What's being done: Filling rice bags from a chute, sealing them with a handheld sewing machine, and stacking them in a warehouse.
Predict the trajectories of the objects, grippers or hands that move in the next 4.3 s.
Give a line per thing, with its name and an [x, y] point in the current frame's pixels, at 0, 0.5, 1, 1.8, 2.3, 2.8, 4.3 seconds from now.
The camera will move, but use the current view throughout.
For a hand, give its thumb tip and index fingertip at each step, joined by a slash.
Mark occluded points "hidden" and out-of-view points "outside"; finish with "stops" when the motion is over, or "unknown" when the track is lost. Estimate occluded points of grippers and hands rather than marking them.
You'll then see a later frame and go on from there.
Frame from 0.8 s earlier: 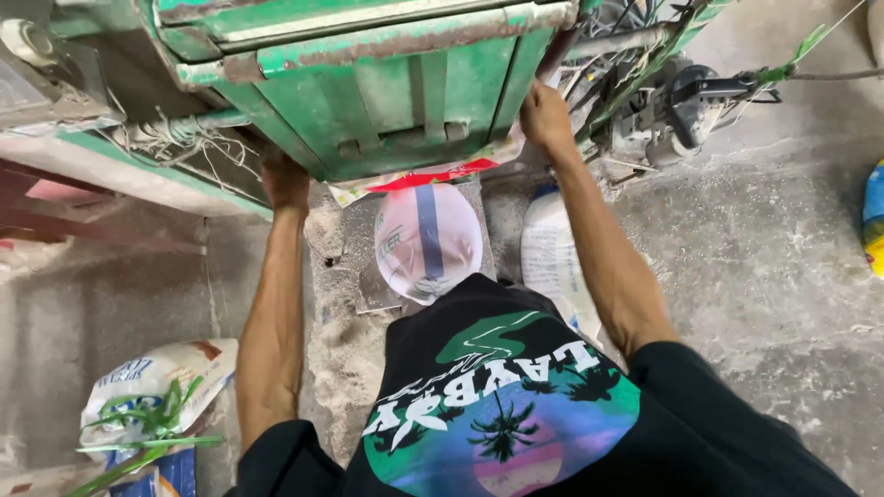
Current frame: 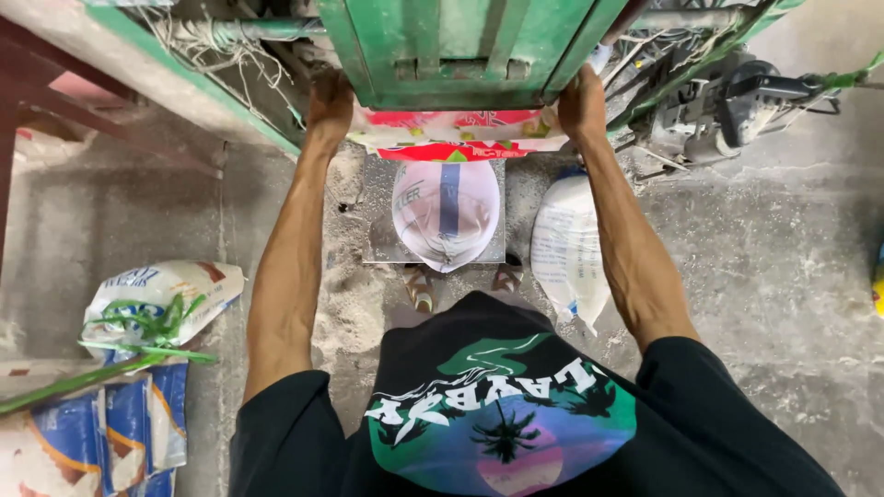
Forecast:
red and white rice bag: [453, 138] [467, 137] [468, 116] [445, 160] [444, 144] [449, 117] [445, 111]
green metal lever with dark handle: [622, 19] [622, 19] [622, 19] [622, 19] outside outside outside
left hand: [344, 75]/[348, 85] [388, 93]/[384, 91] [392, 90]/[389, 68] [441, 219]/[440, 216] [463, 185]/[445, 201] [455, 127]/[437, 139] [461, 149]/[445, 159]
right hand: [578, 61]/[561, 55] [590, 103]/[580, 91] [583, 106]/[585, 98] [543, 136]/[537, 141] outside outside [622, 4]/[633, 25]

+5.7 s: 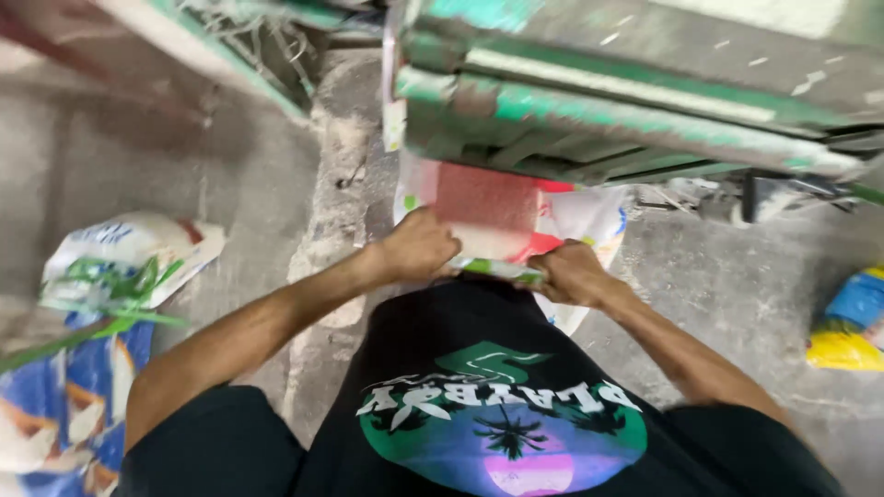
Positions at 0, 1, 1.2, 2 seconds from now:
red and white rice bag: [490, 221] [496, 188] [496, 186] [503, 212]
green metal lever with dark handle: hidden [834, 138] [802, 100] [831, 84]
left hand: [454, 271]/[447, 254] [535, 269]/[514, 265] [535, 266]/[518, 263] [403, 177]/[400, 174]
right hand: [529, 287]/[543, 277] [691, 169]/[697, 190] [679, 123]/[684, 138] [727, 81]/[733, 93]

